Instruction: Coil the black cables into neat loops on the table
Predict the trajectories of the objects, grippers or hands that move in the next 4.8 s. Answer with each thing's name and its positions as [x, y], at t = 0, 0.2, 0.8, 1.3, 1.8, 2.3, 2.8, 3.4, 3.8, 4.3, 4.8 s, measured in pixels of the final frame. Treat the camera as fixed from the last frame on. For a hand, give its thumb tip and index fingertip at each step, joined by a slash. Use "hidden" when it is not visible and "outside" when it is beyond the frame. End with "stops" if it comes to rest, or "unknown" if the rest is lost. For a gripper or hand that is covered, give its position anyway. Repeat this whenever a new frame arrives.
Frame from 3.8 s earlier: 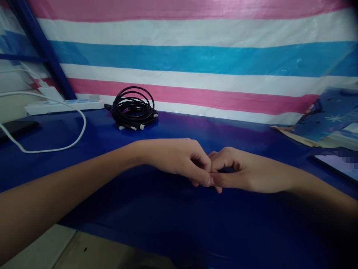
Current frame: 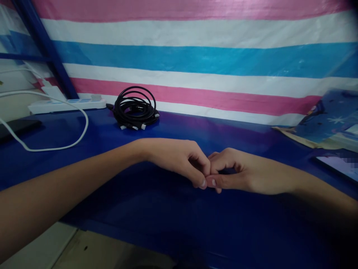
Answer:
black HDMI cable: [135, 102] [135, 102] [135, 102] [135, 102] [135, 102] [135, 102] [139, 94] [189, 110] [193, 123] [198, 139] [202, 139]
left hand: [208, 190]/[200, 189] [208, 189]/[200, 188] [206, 189]/[197, 188] [206, 187]/[198, 188] [204, 185]/[198, 189] [127, 93]/[122, 84] [132, 89]/[132, 90] [194, 106]/[195, 112] [196, 113]/[190, 111] [194, 114]/[195, 104] [217, 128]/[228, 110]
right hand: [204, 185]/[217, 195] [205, 185]/[218, 196] [205, 185]/[218, 195] [205, 185]/[218, 196] [206, 186]/[216, 196] [202, 185]/[218, 194] [202, 183]/[218, 193] [223, 114]/[206, 132] [234, 110]/[226, 116] [212, 132]/[210, 137] [219, 134]/[217, 140]

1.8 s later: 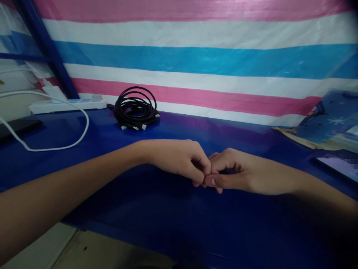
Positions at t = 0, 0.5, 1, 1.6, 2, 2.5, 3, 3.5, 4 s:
black HDMI cable: [136, 102] [136, 102] [140, 95] [190, 111] [193, 124] [199, 140] [203, 140] [206, 132] [221, 140]
left hand: [205, 185]/[199, 190] [127, 93]/[123, 84] [132, 89]/[132, 90] [194, 107]/[196, 113] [197, 114]/[190, 112] [195, 114]/[195, 104] [218, 129]/[229, 111] [231, 116]/[222, 112] [218, 144]/[232, 113]
right hand: [206, 186]/[217, 196] [203, 186]/[219, 195] [202, 184]/[218, 193] [224, 115]/[207, 132] [235, 111]/[226, 117] [213, 133]/[211, 138] [220, 134]/[218, 141] [208, 140]/[208, 146] [231, 125]/[226, 123]

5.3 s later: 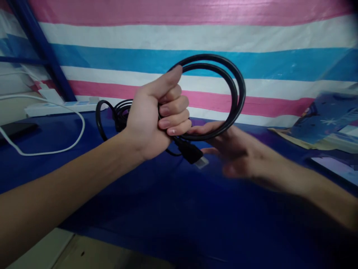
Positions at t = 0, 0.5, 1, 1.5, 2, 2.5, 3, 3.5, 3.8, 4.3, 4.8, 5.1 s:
black HDMI cable: [204, 101] [213, 94] [231, 83] [207, 119] [212, 141] [215, 141] [222, 136] [213, 146] [207, 146] [200, 140] [202, 128] [207, 134]
left hand: [182, 69]/[164, 101] [179, 66]/[177, 109] [209, 101]/[203, 123] [197, 129]/[197, 119] [233, 137]/[205, 157] [217, 114]/[201, 130] [214, 114]/[213, 124] [219, 153]/[219, 139] [220, 148]/[221, 135] [201, 116]/[199, 116] [185, 103]/[188, 108] [197, 118]/[199, 131]
right hand: [212, 166]/[193, 131] [194, 177]/[191, 105] [222, 116]/[217, 126] [214, 127]/[209, 117] [206, 136]/[202, 122] [218, 118]/[238, 142] [226, 125]/[249, 137] [212, 138]/[216, 144] [211, 135]/[216, 123] [212, 128]/[213, 121] [216, 126]/[210, 122] [209, 129]/[213, 113]

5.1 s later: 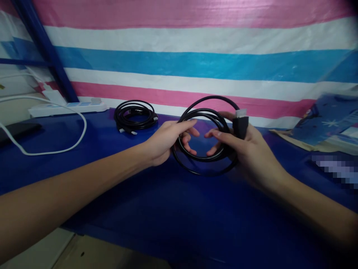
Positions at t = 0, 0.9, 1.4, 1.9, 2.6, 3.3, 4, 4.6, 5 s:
black HDMI cable: [207, 135] [207, 136] [226, 130] [241, 123] [207, 133] [217, 145] [216, 150] [209, 129] [210, 137]
left hand: [197, 119]/[199, 131] [192, 110]/[191, 116] [184, 113]/[184, 123] [191, 120]/[195, 130] [208, 110]/[198, 129] [259, 188]/[205, 197] [224, 199]/[216, 203] [206, 132]/[192, 134] [210, 167]/[199, 160]
right hand: [209, 130]/[214, 114] [215, 122]/[227, 112] [236, 110]/[237, 113] [251, 100]/[249, 104] [214, 124]/[213, 131] [208, 133]/[211, 135] [211, 142]/[210, 140] [210, 134]/[215, 133] [207, 142]/[210, 139]

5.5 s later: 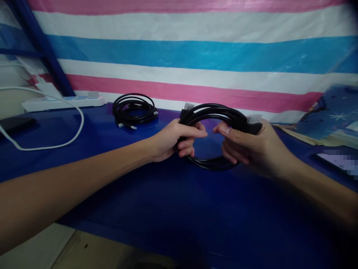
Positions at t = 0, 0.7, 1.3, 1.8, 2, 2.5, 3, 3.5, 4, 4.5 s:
black HDMI cable: hidden hidden hidden hidden hidden [216, 120] [226, 119] [222, 123] [224, 121] [217, 123]
left hand: [212, 133]/[205, 134] [218, 139]/[186, 134] [235, 122]/[214, 148] [239, 146]/[217, 159] [221, 131]/[217, 129] [206, 117]/[202, 116] [219, 109]/[212, 102] [216, 109]/[215, 105] [213, 104]/[216, 101] [149, 121]/[141, 121]
right hand: [217, 128]/[218, 136] [221, 143]/[253, 156] [214, 139]/[213, 131] [226, 135]/[235, 133] [235, 121]/[248, 117] [219, 120]/[223, 123] [224, 125]/[220, 128] [224, 126]/[219, 123] [228, 120]/[225, 111] [223, 123]/[219, 114]

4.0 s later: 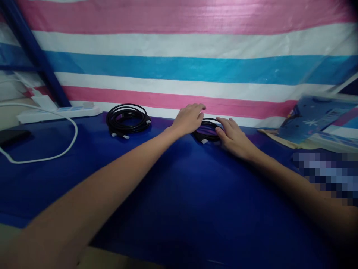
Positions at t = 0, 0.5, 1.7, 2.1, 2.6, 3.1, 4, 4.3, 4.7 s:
black HDMI cable: [208, 130] [200, 132] stops
black HDMI cable: [128, 120] [127, 121] [134, 66] [205, 128] [192, 161] [191, 166] [201, 144] [203, 137] [203, 143]
left hand: [200, 113]/[204, 109] [142, 130]/[135, 130] outside/[80, 24] [175, 81]/[181, 104] [180, 131]/[179, 134] [191, 133]/[202, 127] [184, 134]/[183, 138] [180, 125]/[180, 130] [185, 142]/[188, 141]
right hand: [215, 128]/[213, 119] [210, 130]/[207, 122] [199, 129]/[206, 107] [232, 99]/[227, 102] [198, 133]/[192, 130] [197, 134]/[197, 128] [177, 157]/[172, 152] [190, 143]/[189, 141] [208, 130]/[209, 126]

